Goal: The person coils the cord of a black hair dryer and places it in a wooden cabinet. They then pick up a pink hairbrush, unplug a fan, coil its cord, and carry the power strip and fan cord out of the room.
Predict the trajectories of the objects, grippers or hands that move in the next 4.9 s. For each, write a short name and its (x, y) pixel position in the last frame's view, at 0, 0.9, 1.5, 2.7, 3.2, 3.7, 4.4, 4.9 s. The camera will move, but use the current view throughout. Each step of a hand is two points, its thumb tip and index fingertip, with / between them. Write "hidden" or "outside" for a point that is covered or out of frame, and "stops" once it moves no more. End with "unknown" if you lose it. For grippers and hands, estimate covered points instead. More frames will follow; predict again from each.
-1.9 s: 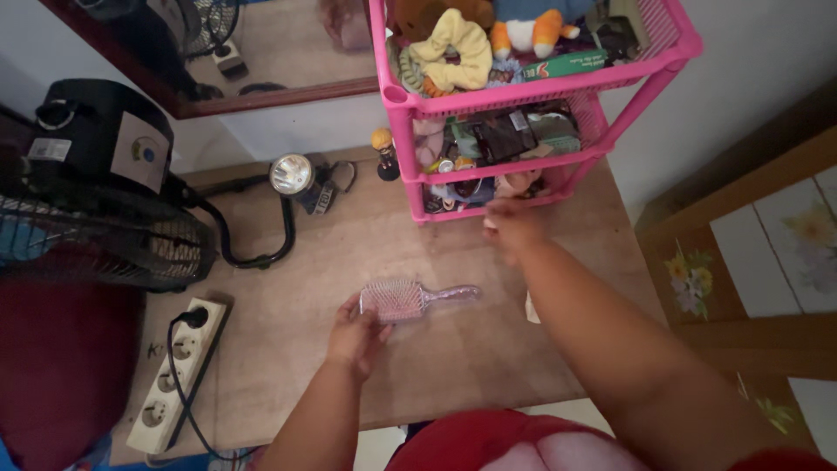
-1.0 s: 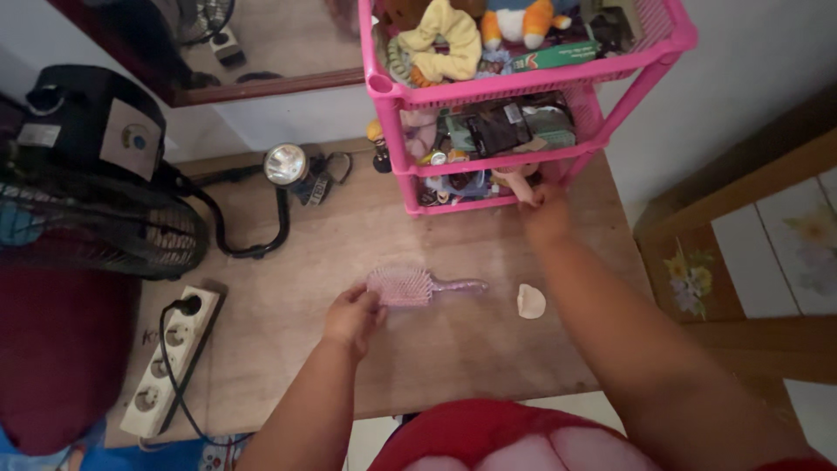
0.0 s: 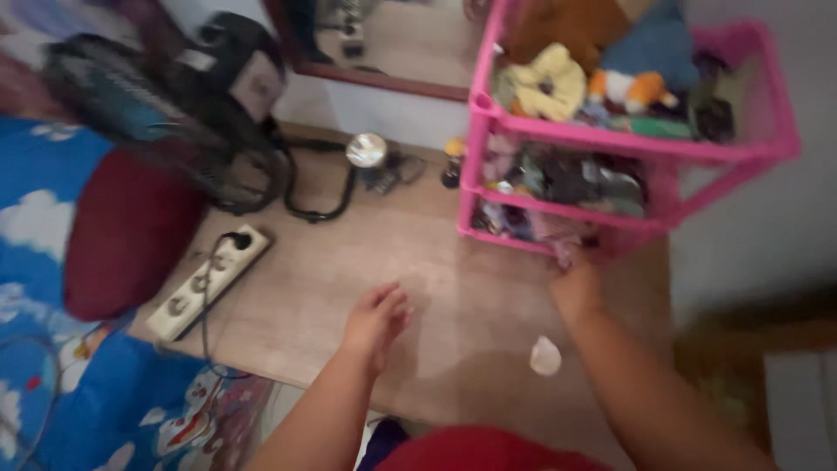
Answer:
black fan cord with plug: (209, 288) (209, 288) (209, 288) (234, 283) (235, 280) (242, 272) (217, 273) (293, 280)
left hand: (399, 294)/(398, 283) (219, 414)/(217, 404) (80, 452)/(88, 438) (204, 271)/(199, 237) (201, 268)/(197, 236) (207, 265)/(201, 233) (219, 263)/(219, 241) (210, 271)/(201, 228)
right hand: (556, 264)/(562, 244) (437, 298)/(443, 288) (271, 336)/(278, 338) (221, 254)/(227, 244) (217, 251)/(222, 246) (222, 247)/(228, 243) (197, 243)/(202, 237) (311, 231)/(314, 210)

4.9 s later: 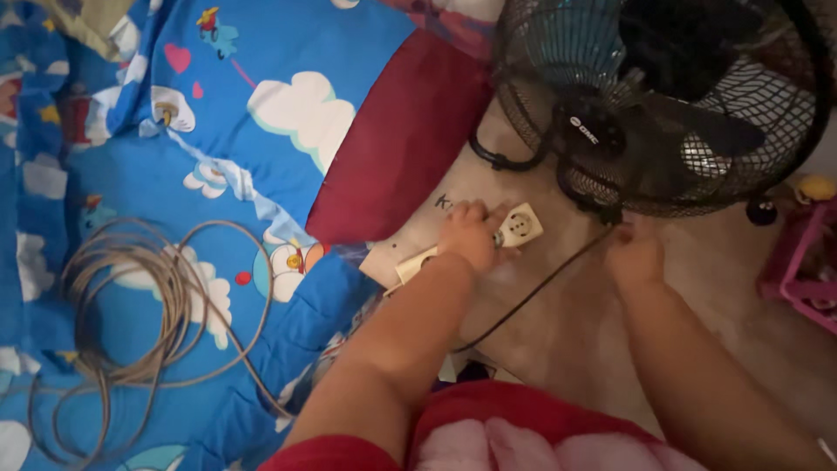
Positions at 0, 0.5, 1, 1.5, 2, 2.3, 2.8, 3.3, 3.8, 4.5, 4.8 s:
black fan cord with plug: (556, 275) (551, 338) (540, 359) (521, 364) (509, 378) (494, 420) (529, 395) (532, 356) (662, 386) outside outside
left hand: (516, 257)/(510, 196) (366, 323)/(342, 302) (264, 445)/(243, 446) (210, 450)/(190, 447) (215, 427)/(199, 418) (340, 398)/(338, 381) (340, 399)/(345, 387) (277, 323)/(297, 335) (582, 306)/(538, 298) outside outside
right hand: (616, 234)/(625, 208) (593, 249)/(595, 226) (573, 265)/(573, 252) (592, 292)/(594, 289) (570, 318)/(567, 320) (531, 324)/(535, 331) (661, 298)/(641, 291) (751, 308)/(742, 323) (829, 320)/(833, 322) (831, 204)/(823, 201) (714, 244)/(704, 245)

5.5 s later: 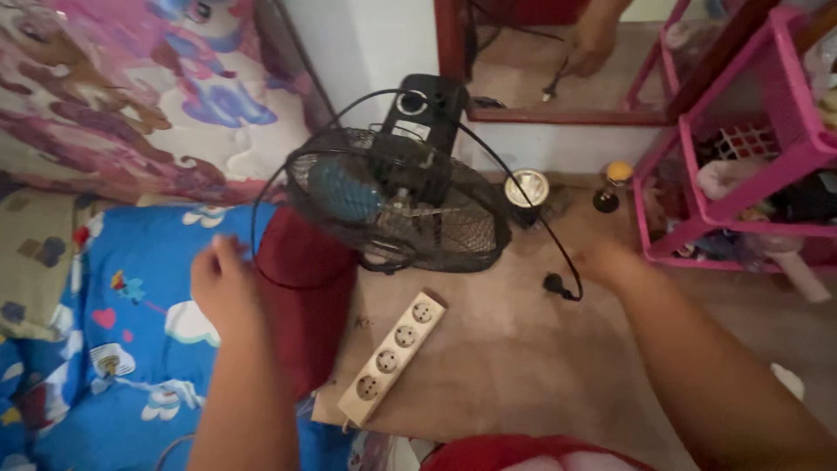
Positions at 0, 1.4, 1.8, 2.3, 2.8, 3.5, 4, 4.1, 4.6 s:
black table fan: (399, 190) (399, 190) (399, 190) (517, 194) (502, 191) stops
left hand: (225, 238)/(235, 243) (330, 246)/(295, 249) (309, 241)/(282, 242) (402, 232)/(378, 214) (354, 409)/(321, 403) outside outside outside outside
right hand: (566, 261)/(570, 256) (491, 264)/(487, 254) (473, 243)/(468, 232) (520, 247)/(519, 241) (504, 348)/(501, 341) (373, 468)/(348, 456) outside outside outside

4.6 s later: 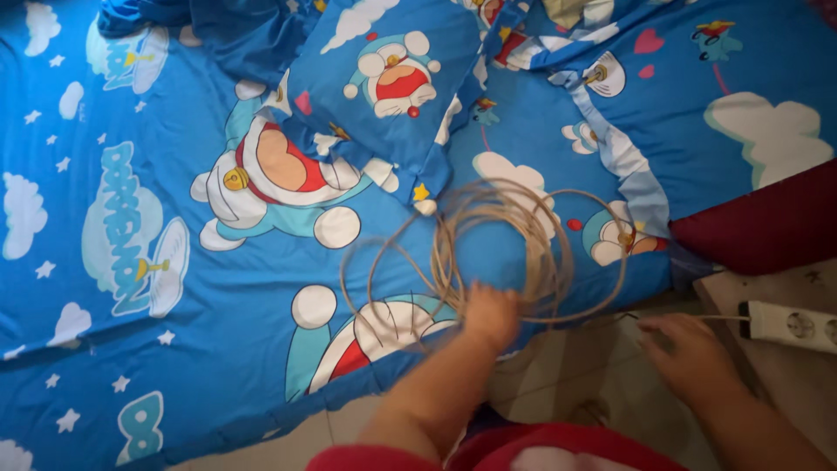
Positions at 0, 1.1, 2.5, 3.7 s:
cream power strip: (791, 326) outside (723, 284) outside
coiled beige extension cord: (490, 262) (463, 257) (481, 323) outside
left hand: (511, 307)/(508, 306) (483, 314)/(461, 260) (527, 372)/(511, 372) outside
right hand: (645, 341)/(646, 321) (795, 332)/(796, 319) (810, 372)/(780, 308) outside

